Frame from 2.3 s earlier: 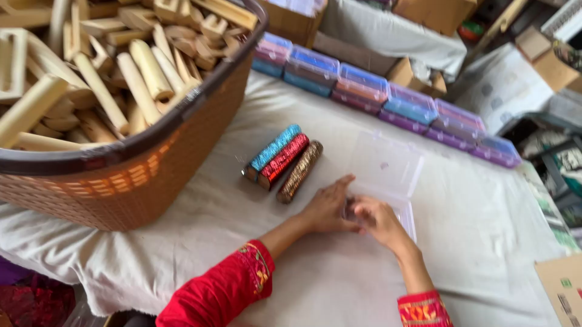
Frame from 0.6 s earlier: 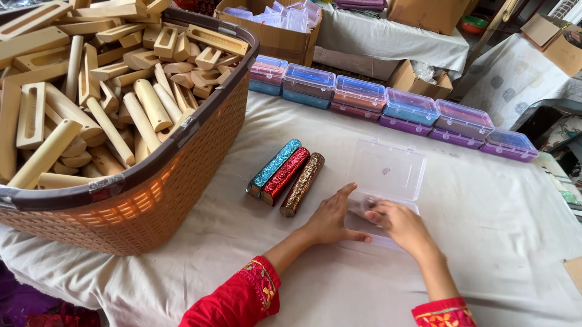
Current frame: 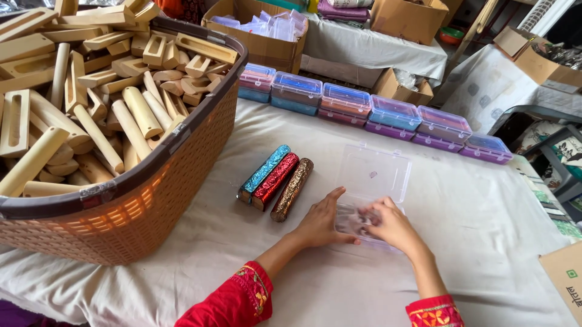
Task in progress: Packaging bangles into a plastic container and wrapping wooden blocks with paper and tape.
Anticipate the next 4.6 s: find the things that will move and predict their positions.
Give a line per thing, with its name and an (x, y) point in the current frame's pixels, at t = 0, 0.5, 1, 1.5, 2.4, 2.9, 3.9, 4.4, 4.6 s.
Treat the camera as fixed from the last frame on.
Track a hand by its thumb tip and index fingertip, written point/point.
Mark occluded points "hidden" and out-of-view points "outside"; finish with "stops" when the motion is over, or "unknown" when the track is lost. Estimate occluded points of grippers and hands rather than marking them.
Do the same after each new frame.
small whitish wiping cloth: (364, 219) (355, 220) (357, 214) (363, 229) (373, 217) (365, 225) (364, 212) (341, 221) (379, 239)
right hand: (367, 228)/(362, 214) (363, 221)/(358, 215) (360, 214)/(356, 209) (367, 234)/(367, 234) (376, 218)/(375, 214) (369, 234)/(365, 233) (369, 210)/(370, 208) (344, 231)/(345, 236) (375, 232)/(377, 236)

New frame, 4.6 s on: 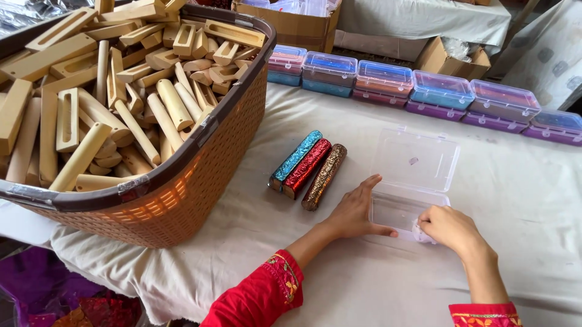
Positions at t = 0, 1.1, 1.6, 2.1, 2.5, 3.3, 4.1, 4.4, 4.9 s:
small whitish wiping cloth: (422, 230) (392, 203) (380, 211) (395, 214) (399, 201) (383, 202) (387, 212) (393, 216) (417, 203)
right hand: (417, 223)/(419, 227) (403, 204)/(396, 198) (398, 224)/(383, 222) (407, 225)/(397, 224) (411, 206)/(399, 201) (393, 205)/(384, 198) (392, 222)/(388, 224) (411, 222)/(402, 222) (422, 206)/(422, 203)

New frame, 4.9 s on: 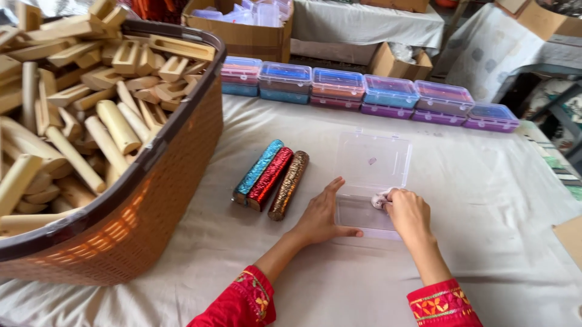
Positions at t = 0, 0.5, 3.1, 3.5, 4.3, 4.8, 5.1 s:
small whitish wiping cloth: (381, 199) (352, 215) hidden hidden hidden hidden hidden
left hand: (361, 237)/(340, 179) (360, 239)/(340, 181) (363, 235)/(342, 178) (364, 234)/(344, 176) (265, 172)/(254, 161) (262, 175)/(251, 161) (259, 175)/(249, 160)
right hand: (386, 202)/(385, 198) (354, 224)/(355, 224) (475, 205)/(494, 184) (363, 211)/(372, 179) (358, 219)/(369, 181) stops

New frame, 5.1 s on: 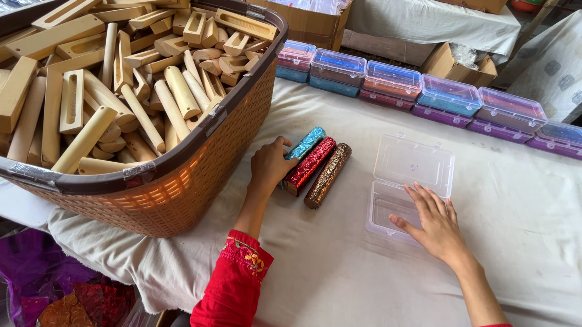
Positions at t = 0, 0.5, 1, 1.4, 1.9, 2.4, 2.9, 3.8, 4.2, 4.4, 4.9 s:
blue foil-wrapped wooden block: (301, 150) (294, 150) (295, 147) (308, 133) (397, 197) (399, 200) (405, 199) (413, 202) (405, 218) (404, 223) (405, 230)
left hand: (296, 162)/(288, 146) (282, 154)/(281, 148) (292, 163)/(284, 141) (301, 143)/(278, 124) (381, 201)/(365, 175) (384, 203)/(367, 182) (387, 194)/(383, 182) (392, 211)/(399, 188) (392, 219)/(396, 204) (389, 219)/(388, 210) (386, 221)/(379, 220)
right hand: (392, 224)/(407, 187) (391, 224)/(408, 186) (392, 221)/(409, 185) (393, 219)/(409, 184) (395, 218)/(414, 197) (398, 214)/(399, 202) (401, 213)/(400, 198) (412, 211)/(413, 192) (412, 225)/(411, 209) (408, 227)/(407, 214) (419, 226)/(419, 225)

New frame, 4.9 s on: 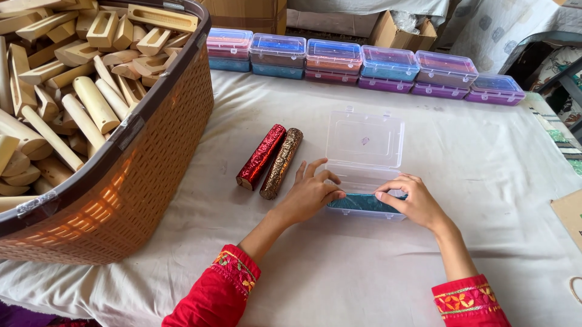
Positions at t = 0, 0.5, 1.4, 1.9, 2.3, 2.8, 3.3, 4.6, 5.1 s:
clear plastic box with hinged lid: (364, 166) (364, 166) (355, 172) (350, 170) (348, 171) (353, 169) (357, 166) stops
blue foil-wrapped wooden block: (364, 203) (362, 206) (359, 207) (352, 208) (348, 209) (358, 204) (359, 202) (344, 202) (344, 202)
red foil-wrapped wooden block: (262, 156) (262, 156) (262, 156) (262, 156) (262, 156) (262, 156) (262, 156) (274, 148) (288, 137)
left hand: (344, 198)/(339, 197) (348, 206)/(338, 200) (346, 216)/(345, 174) (346, 215)/(347, 175) (346, 217)/(345, 175) (347, 217)/(345, 175) (347, 216)/(344, 188) (272, 165)/(247, 129) (280, 144)/(250, 130)
right hand: (376, 197)/(377, 195) (378, 200)/(378, 205) (403, 197)/(400, 193) (398, 192)/(394, 185) (409, 194)/(395, 189) (403, 195)/(396, 189) (399, 196)/(393, 191) (408, 173)/(404, 167) (394, 175)/(391, 165)

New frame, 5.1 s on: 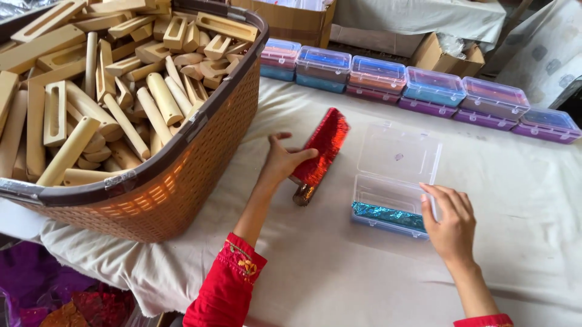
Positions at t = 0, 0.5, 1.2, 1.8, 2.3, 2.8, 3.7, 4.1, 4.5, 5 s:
red foil-wrapped wooden block: (322, 147) (374, 198) (376, 201) (378, 196) (386, 193) (384, 196) (389, 201) (388, 202) (382, 203) (380, 202)
left hand: (314, 153)/(286, 136) (367, 196)/(347, 176) (364, 195)/(357, 186) (365, 186)/(372, 192) (357, 170)/(359, 173) (366, 202)/(369, 191) (367, 202)/(365, 195) (351, 182)/(350, 178) (322, 182)/(306, 149) (315, 173)/(308, 146)
right hand: (425, 196)/(423, 185) (380, 217)/(379, 195) (379, 213)/(370, 200) (381, 209)/(373, 196) (392, 204)/(383, 192) (388, 206)/(383, 194) (405, 215)/(395, 207) (399, 220)/(396, 211) (394, 221)/(391, 211) (391, 210)/(390, 203)

